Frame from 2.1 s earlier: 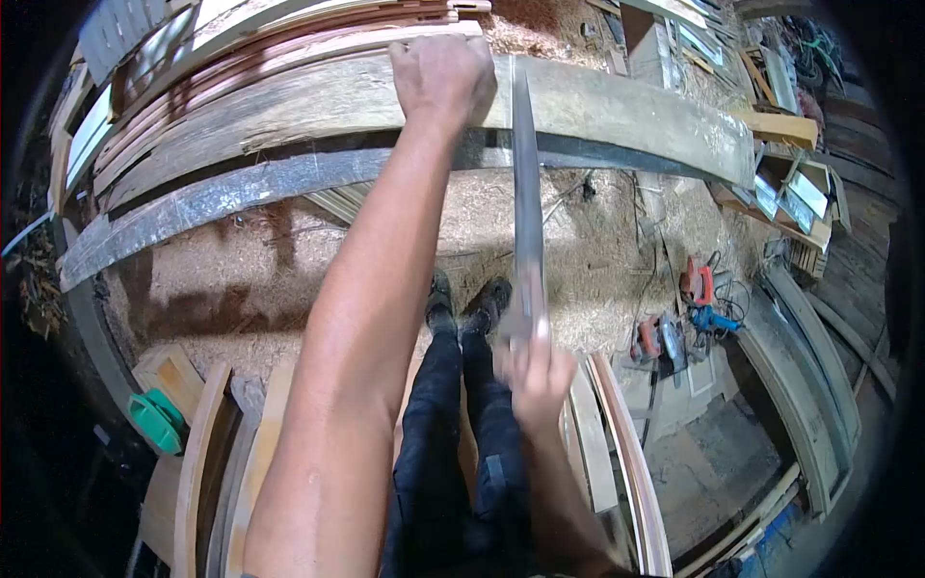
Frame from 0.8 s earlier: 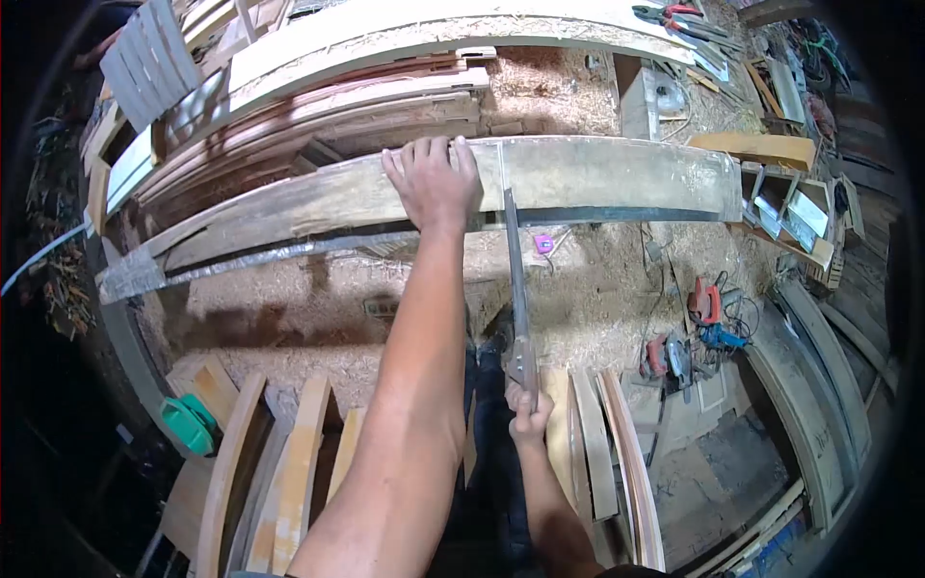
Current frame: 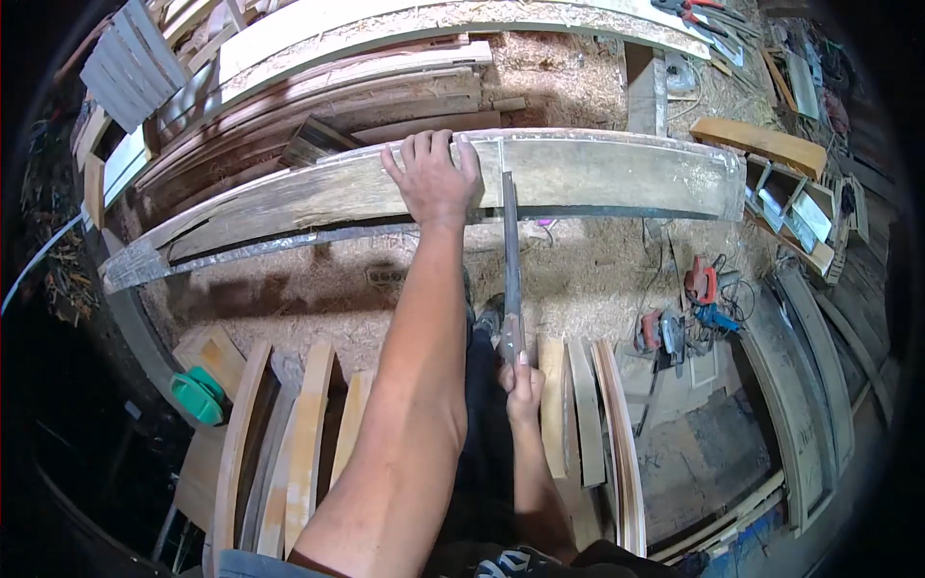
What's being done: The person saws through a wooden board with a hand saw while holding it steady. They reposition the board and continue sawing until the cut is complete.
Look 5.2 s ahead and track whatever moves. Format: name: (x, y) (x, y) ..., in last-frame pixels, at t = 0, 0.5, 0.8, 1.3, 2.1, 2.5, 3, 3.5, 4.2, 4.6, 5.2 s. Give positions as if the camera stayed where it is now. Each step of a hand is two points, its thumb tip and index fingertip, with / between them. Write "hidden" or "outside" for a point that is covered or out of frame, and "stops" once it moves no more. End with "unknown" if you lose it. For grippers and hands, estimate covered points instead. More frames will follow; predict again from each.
hand saw with wooden handle: (512, 286) (518, 257) (519, 275) (522, 279) (526, 270) (529, 279) (522, 232) (504, 151) (530, 272) (532, 284) (510, 176)
right hand: (523, 344)/(514, 376) (537, 316)/(522, 348) (538, 338)/(527, 367) (539, 338)/(526, 359) (543, 331)/(525, 356) (549, 334)/(530, 358) (543, 299)/(536, 332) (531, 255)/(521, 287) (544, 329)/(533, 355) (545, 342)/(534, 369) (527, 263)/(510, 300)

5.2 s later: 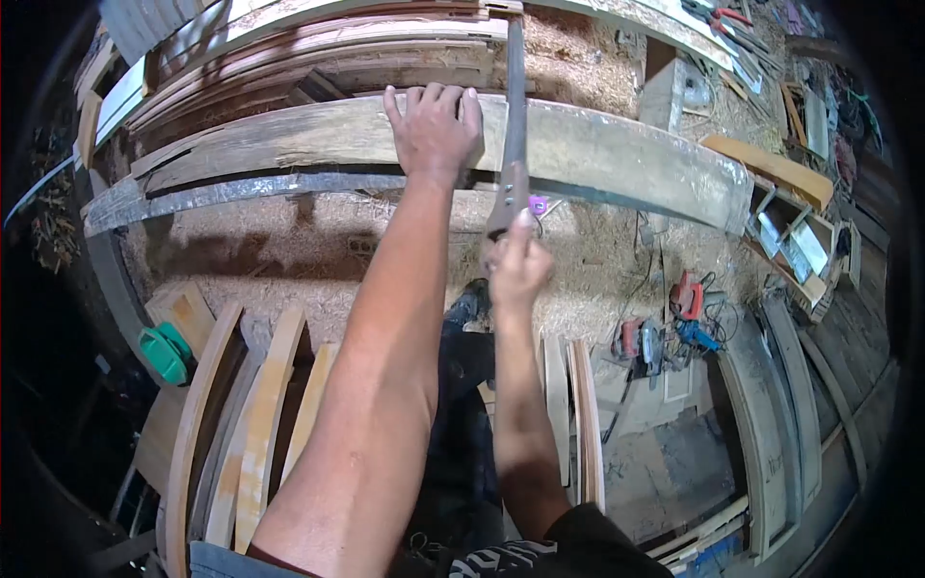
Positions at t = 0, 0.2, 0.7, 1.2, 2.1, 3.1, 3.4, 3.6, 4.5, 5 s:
hand saw with wooden handle: (515, 142) (500, 259) (502, 210) (513, 160) (473, 273) (509, 199) (505, 206) (515, 196) (511, 225) (506, 251)
left hand: (471, 98)/(459, 94) (471, 96)/(458, 93) (468, 93)/(455, 91) (465, 94)/(452, 85) (457, 87)/(442, 74) (470, 89)/(454, 78) stops
right hand: (521, 235)/(497, 275) (504, 325)/(483, 353) (500, 282)/(479, 313) (503, 242)/(483, 262) (447, 352)/(450, 350) (501, 302)/(482, 305) (506, 294)/(483, 303) (513, 307)/(493, 316) (515, 312)/(494, 331) (508, 329)/(488, 343)

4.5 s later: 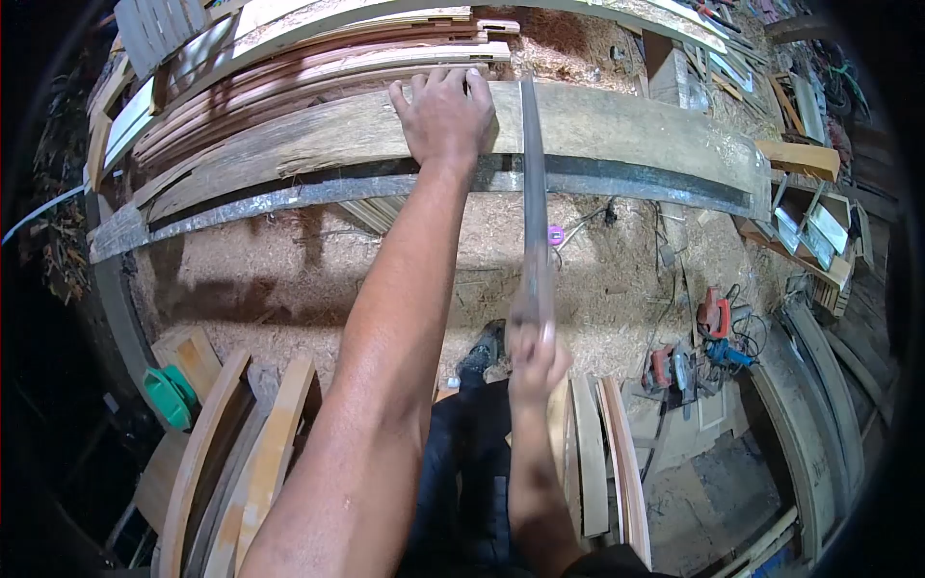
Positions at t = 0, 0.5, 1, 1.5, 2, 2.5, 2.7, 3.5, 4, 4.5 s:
hand saw with wooden handle: (536, 224) (533, 257) (530, 229) (534, 140) (534, 140) (535, 197) (534, 230) (532, 262) (538, 169) (538, 151)
right hand: (551, 324)/(527, 352) (544, 347)/(520, 369) (542, 320)/(518, 341) (551, 264)/(526, 290) (550, 243)/(524, 270) (539, 305)/(513, 328) (545, 331)/(517, 349) (535, 359)/(511, 376) (555, 273)/(527, 298) (552, 255)/(526, 286)

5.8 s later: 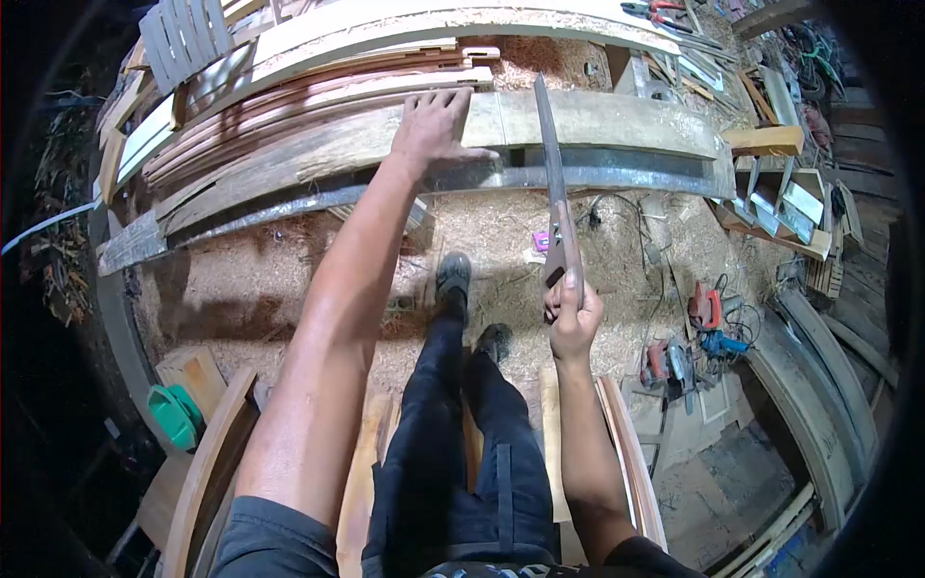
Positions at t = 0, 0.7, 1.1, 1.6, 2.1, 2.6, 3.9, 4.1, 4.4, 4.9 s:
hand saw with wooden handle: (556, 195) (536, 138) (528, 95) (506, 86) (519, 120) (520, 152) outside (556, 58) (550, 179) (520, 163)
long weathered wooden board: (422, 127) (408, 123) (415, 120) (408, 122) (413, 130) (412, 128) (414, 129) (420, 155) (426, 142) (422, 147)
left hand: (489, 162)/(467, 84) (488, 137)/(464, 119) (478, 130)/(461, 114) (460, 123)/(452, 111) (462, 138)/(451, 123) (461, 131)/(455, 113) (462, 130)/(461, 107) (476, 171)/(471, 105) (478, 171)/(469, 95) (475, 107)/(463, 104)
right hand: (568, 275)/(554, 303) (543, 225)/(529, 270) (545, 172)/(529, 224) (536, 154)/(527, 215) (550, 190)/(538, 253) (543, 233)/(517, 265) (597, 0)/(589, 49) (622, 115)/(608, 172) (578, 268)/(561, 303) (532, 235)/(514, 279)

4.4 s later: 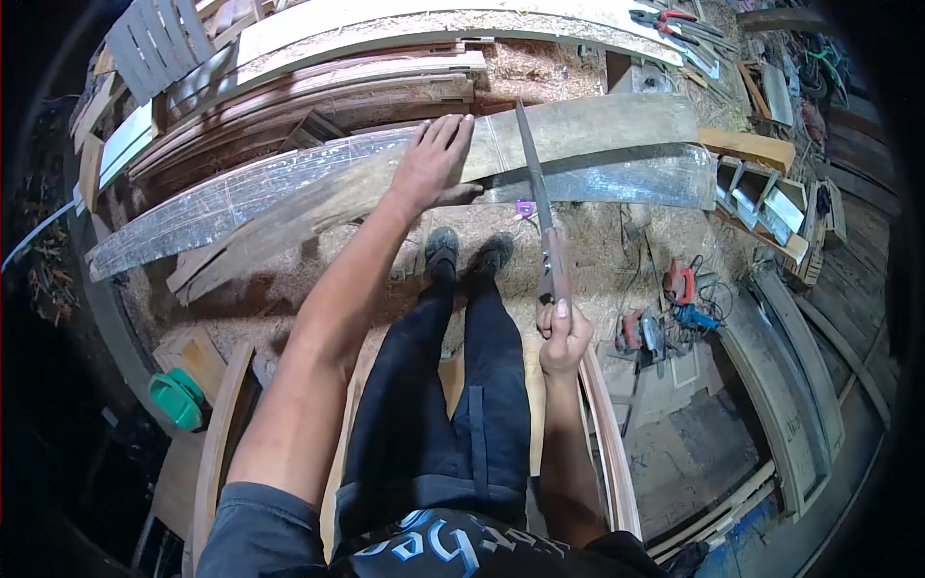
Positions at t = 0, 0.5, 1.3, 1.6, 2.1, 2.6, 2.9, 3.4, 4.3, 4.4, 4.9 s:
hand saw with wooden handle: (543, 217) (517, 199) (500, 174) (500, 142) (502, 160) (511, 198) (495, 126) (514, 188) (504, 180) (504, 234) (502, 237)
left hand: (475, 188)/(469, 117) (475, 129)/(461, 120) (462, 125)/(451, 121) (467, 130)/(456, 127) (466, 125)/(456, 121) (470, 135)/(456, 125) unknown
right hand: (561, 300)/(545, 323) (524, 268)/(508, 302) (515, 246)/(505, 285) (528, 214)/(517, 252) (525, 248)/(515, 276) (532, 273)/(520, 301) (525, 216)/(515, 252) (540, 257)/(539, 297) (518, 253)/(504, 286) (513, 300)/(500, 329) (508, 301)/(492, 325)

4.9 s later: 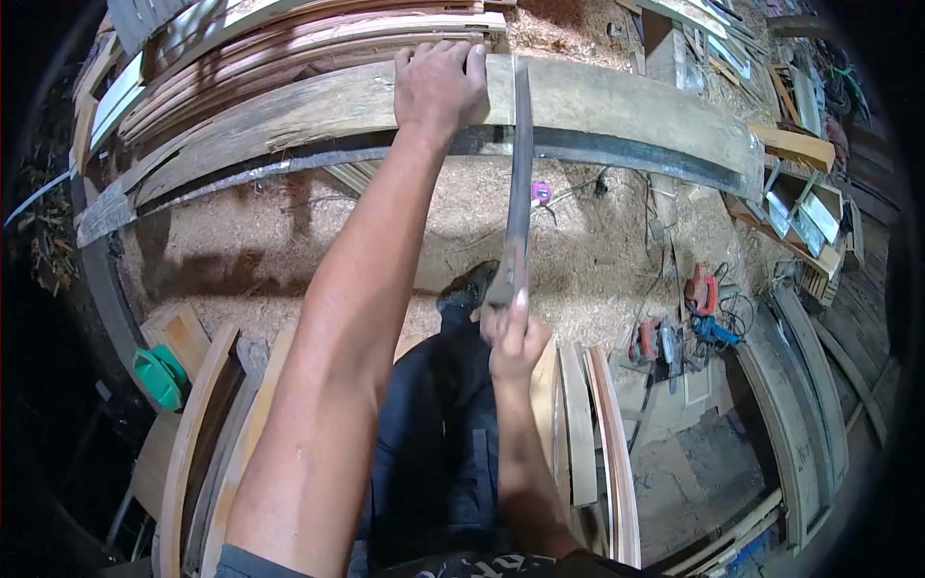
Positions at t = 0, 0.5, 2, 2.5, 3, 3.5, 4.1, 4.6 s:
hand saw with wooden handle: (519, 199) (521, 162) (525, 137) (520, 200) (524, 209) (526, 164) (527, 118) (527, 179)
right hand: (523, 286)/(498, 317) (525, 249)/(505, 289) (531, 232)/(509, 275) (523, 289)/(495, 321) (529, 291)/(502, 325) (537, 234)/(509, 274) (537, 210)/(506, 256) (536, 266)/(512, 311)

